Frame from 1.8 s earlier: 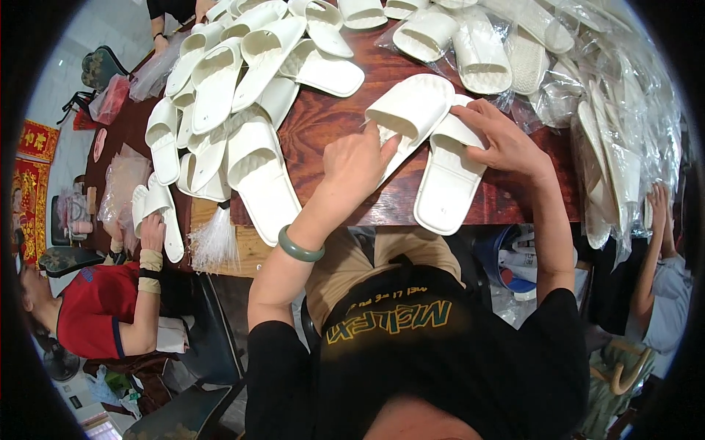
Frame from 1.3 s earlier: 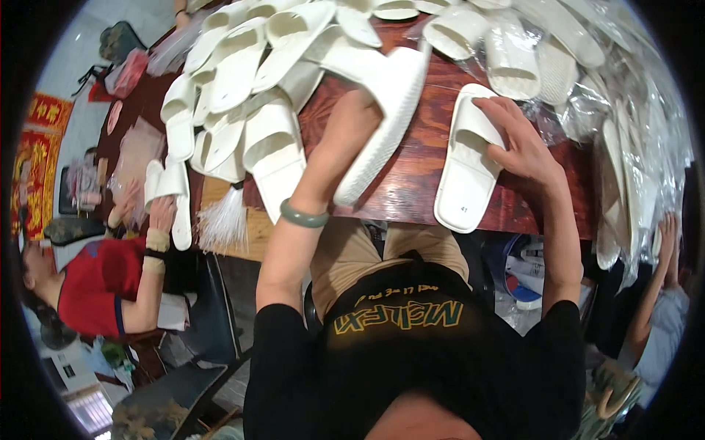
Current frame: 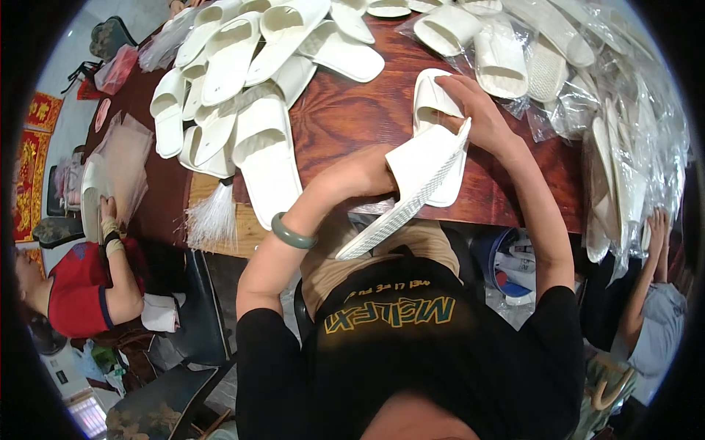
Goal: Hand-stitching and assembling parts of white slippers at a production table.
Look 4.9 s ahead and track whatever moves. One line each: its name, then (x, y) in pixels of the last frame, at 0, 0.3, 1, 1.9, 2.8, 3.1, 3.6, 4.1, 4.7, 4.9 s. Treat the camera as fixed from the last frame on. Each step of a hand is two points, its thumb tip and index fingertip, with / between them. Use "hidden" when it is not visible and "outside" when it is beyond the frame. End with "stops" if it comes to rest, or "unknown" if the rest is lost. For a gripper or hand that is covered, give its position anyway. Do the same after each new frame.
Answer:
white slipper: (410, 187) (417, 194) (403, 184) (402, 182) (348, 146) (346, 147) (363, 138) (366, 143) stops
white slipper: (439, 134) (442, 137) (434, 140) (447, 148) (444, 160) stops
white slipper: hidden hidden hidden hidden (489, 97) (489, 97) (460, 48) (438, 24) (477, 21) (470, 36)
thin clear plastic tie: hidden hidden hidden hidden hidden hidden (324, 189) (379, 168) hidden hidden
left hand: (410, 175)/(409, 166) (395, 181)/(379, 176) (380, 164)/(374, 151) (372, 217)/(368, 205) (396, 243)/(402, 272) (363, 173)/(331, 168) (426, 160)/(393, 153) (382, 156)/(381, 150) (377, 159)/(397, 155) (377, 155)/(398, 157)
right hand: (440, 116)/(441, 79) (447, 122)/(443, 83) (449, 132)/(423, 106) (462, 136)/(450, 85) (443, 150)/(455, 107) (504, 127)/(497, 102) (484, 36)/(471, 15) (486, 21)/outside (500, 6)/outside outside

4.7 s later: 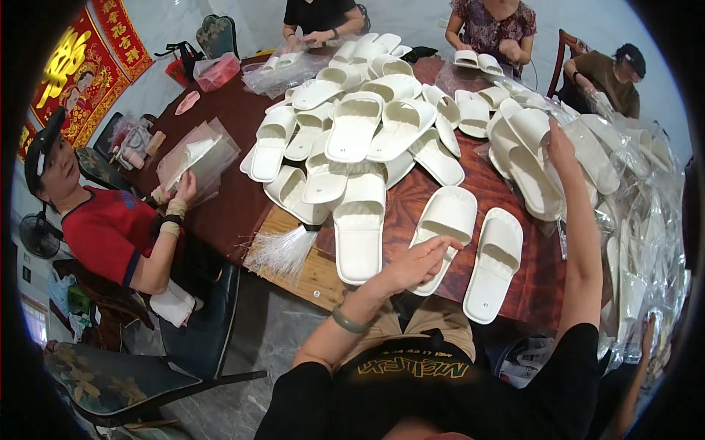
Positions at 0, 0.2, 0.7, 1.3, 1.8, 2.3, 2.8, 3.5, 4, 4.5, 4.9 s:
white slipper: (534, 148) (533, 168) stops
thin clear plastic tie: hidden hidden hidden hidden (460, 259) (449, 257) (446, 252) (443, 243) (456, 227) (464, 242) (463, 248)
left hand: (446, 248)/(458, 249) (447, 244)/(460, 250) (462, 249)/(466, 257) (443, 290)/(449, 301) (427, 269)/(438, 281) (411, 275)/(423, 284) (443, 232)/(452, 239) (443, 230)/(451, 235) (477, 198)/(466, 194) (479, 198)/(476, 203) (485, 186)/(487, 185)
right hand: (554, 137)/(553, 119) (553, 135)/(553, 112) (469, 235)/(467, 232) (454, 233)/(456, 226) (500, 228)/(498, 221) (487, 244)/(485, 236) (452, 278)/(446, 266) (455, 265)/(451, 253) (453, 268)/(447, 253) (474, 276)/(466, 268) (487, 278)/(488, 275)

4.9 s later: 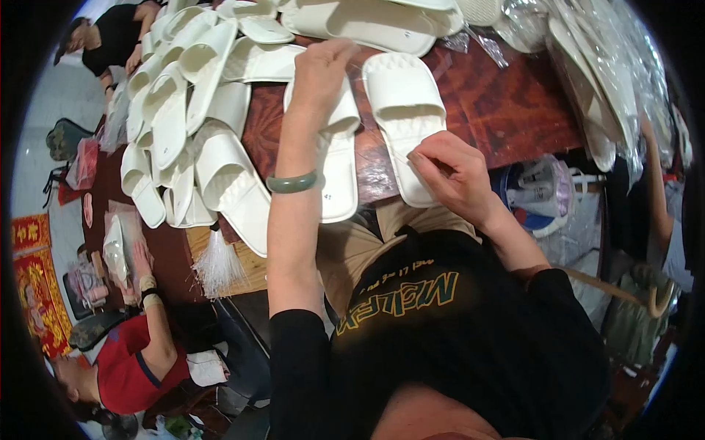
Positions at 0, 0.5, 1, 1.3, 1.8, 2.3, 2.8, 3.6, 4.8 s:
thin clear plastic tie: (369, 137) (400, 129) (434, 152) (411, 160) (389, 174) (413, 128) (392, 113) (356, 44) (359, 56)
left hand: (350, 49)/(355, 47) (379, 73)/(380, 72) (377, 69)/(377, 69) (378, 68)/(377, 67) (375, 69)/(375, 69) (374, 64)/(375, 71) (367, 57)/(375, 67) (334, 40)/(349, 39) (339, 47)/(350, 56)
right hand: (419, 158)/(418, 152) (431, 136)/(425, 131) (436, 194)/(433, 195) (418, 211)/(418, 207) (410, 223)/(411, 225) (422, 151)/(430, 156) (409, 121)/(421, 126) (366, 43)/(357, 42) (371, 52)/(368, 44)

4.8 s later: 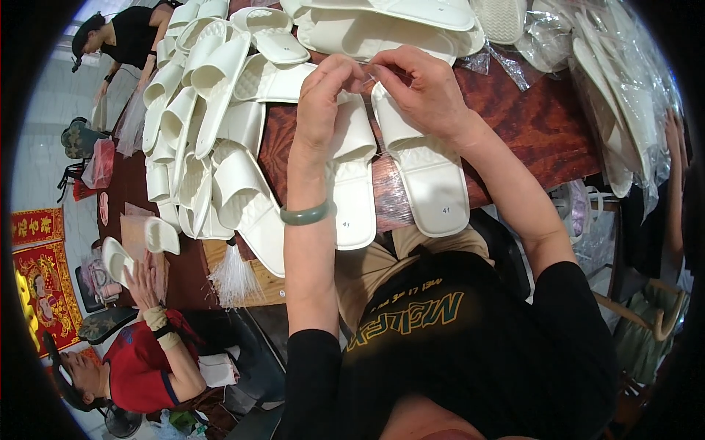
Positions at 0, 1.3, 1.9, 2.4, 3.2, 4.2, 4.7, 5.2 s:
white slipper: (351, 170) (351, 170) (351, 170) (351, 170) (351, 170) (270, 157) (160, 99) (167, 98)
white slipper: (423, 159) (423, 159) (423, 159) (423, 159) (423, 159) (173, 143) (186, 96) hidden
thin clear plastic tie: (369, 75) (383, 69) (372, 66) (375, 72) hidden hidden hidden hidden
left hand: (348, 65)/(360, 75) (372, 72)/(379, 81) (368, 74)/(377, 83) (359, 68)/(367, 77) (363, 330)/(339, 280) (207, 170)/(209, 166) (176, 103)/(160, 120) (212, 93)/(202, 101)
right hand: (382, 71)/(378, 62) (389, 68)/(385, 62) (384, 69)/(380, 65) (388, 65)/(384, 60) (397, 60)/(395, 53) (394, 67)/(394, 64) (377, 93)/(385, 95) (401, 69)/(401, 56)

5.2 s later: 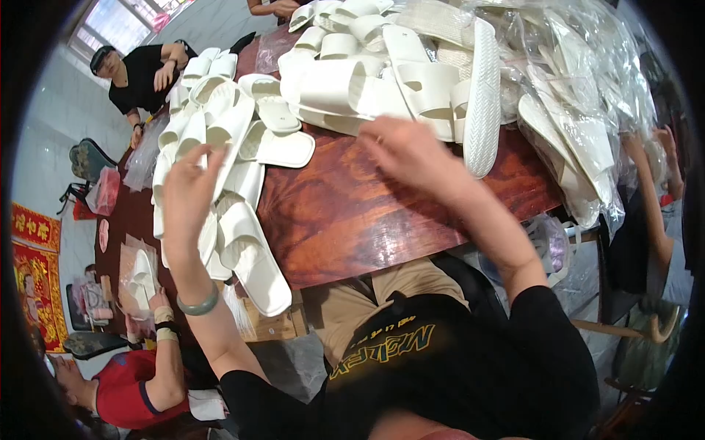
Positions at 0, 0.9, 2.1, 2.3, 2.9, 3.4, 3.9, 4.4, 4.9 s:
white slipper: (419, 82) (414, 118) (411, 156) (416, 154) (389, 179) (398, 183) stops
white slipper: (479, 97) (479, 97) (388, 191) (384, 233) (332, 237) stops
thin clear plastic tie: hidden hidden hidden hidden hidden (327, 249) (331, 267) (360, 264) (346, 241)
left hand: (224, 151)/(215, 156) (455, 154)/(465, 156) (390, 210)/(327, 170) (368, 232)/(324, 167) (289, 216)/(260, 186) (264, 259)/(294, 208) (342, 286)/(368, 281) (326, 245)/(342, 231) (314, 219)/(329, 204)
right hand: (371, 139)/(372, 128) (423, 113)/(426, 102) (437, 152)/(427, 142) (442, 151)/(434, 140) (386, 172)/(381, 166) (335, 261)/(326, 247) (327, 234)/(333, 228) (386, 274)/(360, 268) (368, 260)/(348, 251)

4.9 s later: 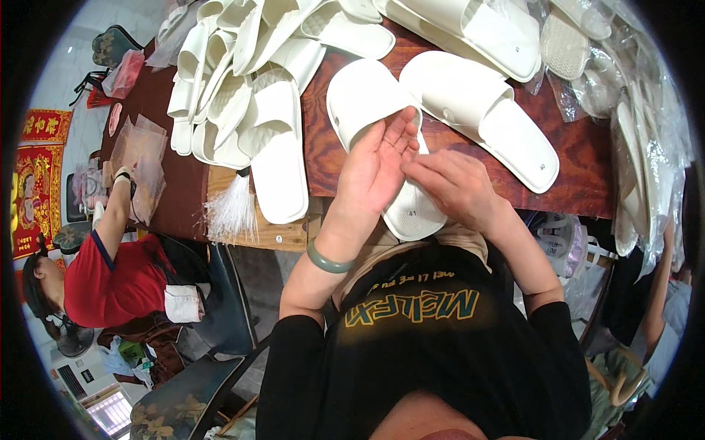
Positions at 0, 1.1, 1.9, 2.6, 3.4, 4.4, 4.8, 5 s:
thin clear plastic tie: (410, 156) (329, 170) (405, 174) (344, 142) (372, 123) (369, 126) (376, 129) (478, 177)
left hand: (377, 120)/(401, 110) (319, 135)/(321, 135) (409, 196)/(417, 187) (373, 145)/(390, 157) (323, 95)/(318, 105) (357, 60)/(343, 65) (347, 59)/(350, 62) (346, 59)/(351, 62)
right hand: (428, 186)/(411, 169) (420, 149)/(411, 135) (415, 156)/(407, 144) (420, 160)/(415, 149) (392, 137)/(386, 128) (390, 143)/(385, 133) (392, 146)/(386, 134) (417, 153)/(411, 139)

